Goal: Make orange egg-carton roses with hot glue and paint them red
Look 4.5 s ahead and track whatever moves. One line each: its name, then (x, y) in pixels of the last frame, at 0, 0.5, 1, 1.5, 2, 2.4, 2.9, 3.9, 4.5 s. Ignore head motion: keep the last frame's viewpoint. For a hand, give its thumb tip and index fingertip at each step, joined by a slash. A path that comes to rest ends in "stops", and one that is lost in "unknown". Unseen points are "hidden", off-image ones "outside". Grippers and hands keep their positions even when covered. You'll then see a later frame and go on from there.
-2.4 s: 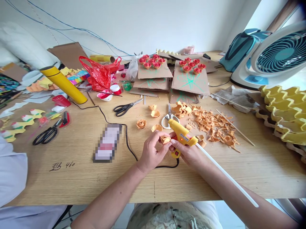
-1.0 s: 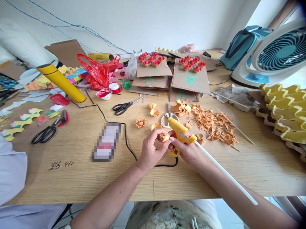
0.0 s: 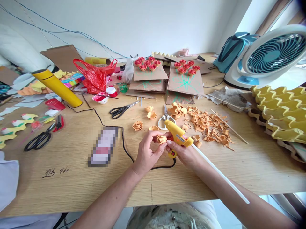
yellow hot glue gun: (178, 134) (178, 134) (179, 133) (178, 133) (179, 132) (180, 132) (179, 132) (177, 136) (175, 140)
orange egg-carton rose: (161, 139) (160, 137) (159, 134) (161, 139) (164, 137) (164, 138) (164, 138) (151, 130) (149, 128)
left hand: (164, 142)/(163, 136) (162, 140)/(165, 131) (160, 138)/(159, 129) (165, 141)/(161, 136) (163, 142)/(160, 132) (165, 141)/(165, 134) (167, 142)/(166, 136) (156, 133)/(152, 127) (153, 131)/(149, 126)
right hand: (166, 141)/(163, 140) (168, 139)/(165, 138) (167, 139)/(166, 137) (167, 139)/(164, 139) (168, 138)/(165, 137) (169, 137)/(166, 137) (167, 137)/(167, 139) (167, 142)/(168, 146) (165, 145)/(169, 150)

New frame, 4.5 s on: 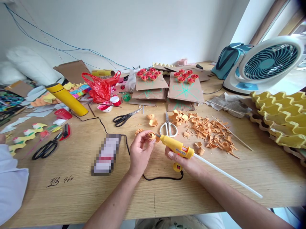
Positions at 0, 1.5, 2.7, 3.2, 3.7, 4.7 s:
yellow hot glue gun: (177, 148) (181, 141) (180, 141) (183, 138) (186, 139) (181, 150)
orange egg-carton rose: (151, 136) (163, 145) (162, 145) (167, 145) (158, 140) (154, 138)
left hand: (155, 139)/(151, 133) (162, 147)/(167, 143) (164, 149)/(165, 141) (166, 147)/(166, 143) (161, 144)/(162, 135) (155, 142)/(156, 133)
right hand: (167, 152)/(171, 157) (169, 147)/(168, 148) (167, 149)/(168, 147) (171, 143)/(171, 146) (174, 142)/(174, 146) (171, 156)/(173, 158)

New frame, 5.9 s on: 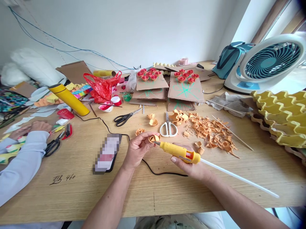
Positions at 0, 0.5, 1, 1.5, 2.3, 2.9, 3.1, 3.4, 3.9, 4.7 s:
yellow hot glue gun: (180, 152) (180, 153) (180, 152) (187, 145) (181, 138) (178, 141) stops
orange egg-carton rose: (153, 139) (152, 139) (151, 138) (151, 136) (161, 144) (164, 145) stops
left hand: (155, 144)/(155, 134) (154, 144)/(154, 134) (154, 141)/(153, 134) (154, 139)/(152, 134) (163, 145)/(160, 141) (165, 148)/(163, 144) (164, 149)/(164, 143) stops
right hand: (169, 156)/(177, 163) (168, 157)/(178, 161) (168, 156)/(179, 160) (179, 148)/(179, 154) (168, 147)/(171, 143) (165, 148)/(167, 143) stops

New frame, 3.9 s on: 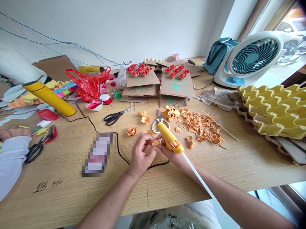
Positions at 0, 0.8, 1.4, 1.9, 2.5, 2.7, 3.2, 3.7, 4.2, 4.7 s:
right hand: (156, 146)/(158, 140) (155, 144)/(159, 139) (156, 144)/(159, 139) (156, 143)/(162, 143) stops

